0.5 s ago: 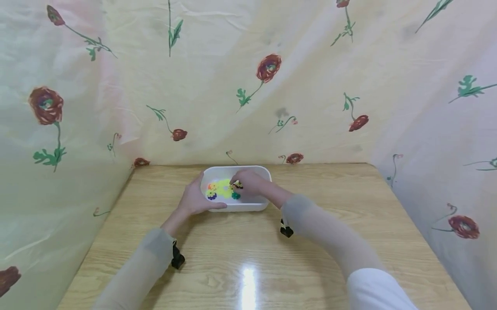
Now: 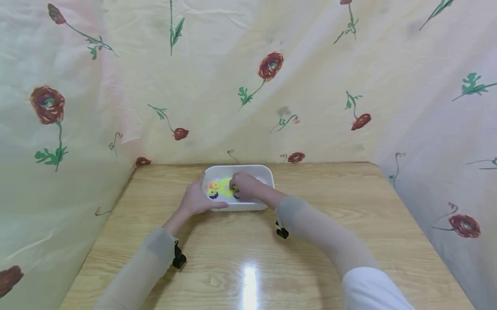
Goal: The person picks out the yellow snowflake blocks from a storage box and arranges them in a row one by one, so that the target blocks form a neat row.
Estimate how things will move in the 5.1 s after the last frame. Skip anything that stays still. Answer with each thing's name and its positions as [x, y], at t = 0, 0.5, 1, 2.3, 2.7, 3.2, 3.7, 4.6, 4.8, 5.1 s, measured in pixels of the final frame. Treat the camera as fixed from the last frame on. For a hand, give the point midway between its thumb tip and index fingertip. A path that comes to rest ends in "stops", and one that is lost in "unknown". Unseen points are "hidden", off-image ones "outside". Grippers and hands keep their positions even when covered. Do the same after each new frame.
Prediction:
yellow snowflake block: [235, 188] [234, 187] [257, 165] [287, 175] [284, 182] [283, 186] stops
right hand: [240, 192] [241, 190] [261, 168] [293, 177] [291, 182] [291, 188] [290, 191] [291, 188] [292, 182] [291, 176]

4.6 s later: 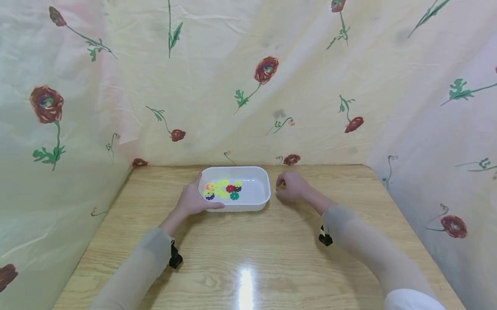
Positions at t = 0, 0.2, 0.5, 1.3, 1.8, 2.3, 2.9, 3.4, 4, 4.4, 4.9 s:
right hand: [286, 189] [287, 183] [287, 177] [272, 168] [259, 168] [249, 171] [243, 178] [240, 184] [242, 185] [243, 187] [244, 179]

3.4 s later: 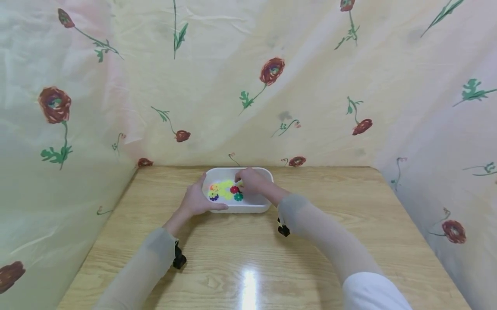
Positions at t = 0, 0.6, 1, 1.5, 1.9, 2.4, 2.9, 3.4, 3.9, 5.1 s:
yellow snowflake block: [240, 184] [241, 185] [241, 186] [243, 179] [255, 169] [268, 168] [277, 170] [287, 173] [291, 177] [292, 190]
right hand: [244, 186] [247, 187] [248, 189] [248, 181] [259, 172] [274, 169] [283, 171] [293, 173] [297, 178] [300, 193]

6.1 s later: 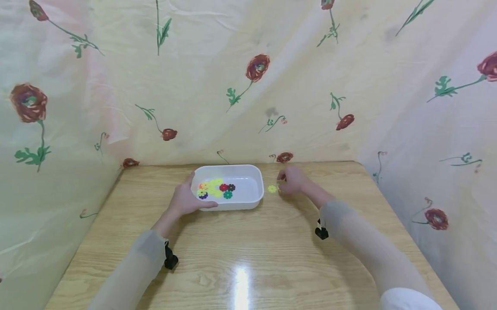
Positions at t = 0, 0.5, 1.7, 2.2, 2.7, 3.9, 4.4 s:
yellow snowflake block: [218, 194] [218, 194] [218, 194] [218, 194] [217, 193] [226, 188] [243, 177]
right hand: [288, 183] [280, 168] [236, 177] [227, 187] [226, 196] [234, 191] [249, 179]

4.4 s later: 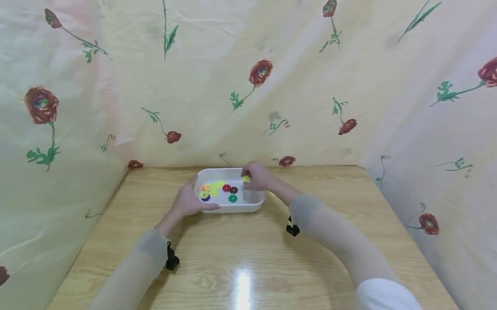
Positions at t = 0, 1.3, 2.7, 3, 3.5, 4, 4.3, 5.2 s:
yellow snowflake block: [245, 179] [280, 179] [294, 186] [294, 188] stops
right hand: [251, 181] [288, 180] [301, 188] [301, 190] [300, 192] [301, 193] [301, 194] [295, 176]

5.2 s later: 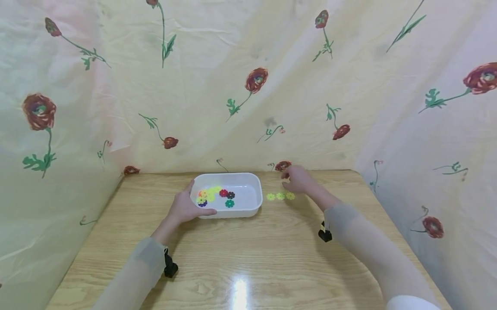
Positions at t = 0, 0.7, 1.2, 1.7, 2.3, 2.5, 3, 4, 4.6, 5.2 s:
yellow snowflake block: [210, 197] [210, 197] [210, 197] [210, 197] [210, 197] [210, 197] [213, 198] [238, 182] [253, 176] [265, 175]
right hand: [291, 181] [260, 173] [239, 179] [226, 189] [216, 196] [214, 199] [220, 203] [243, 185] [258, 179] [271, 177]

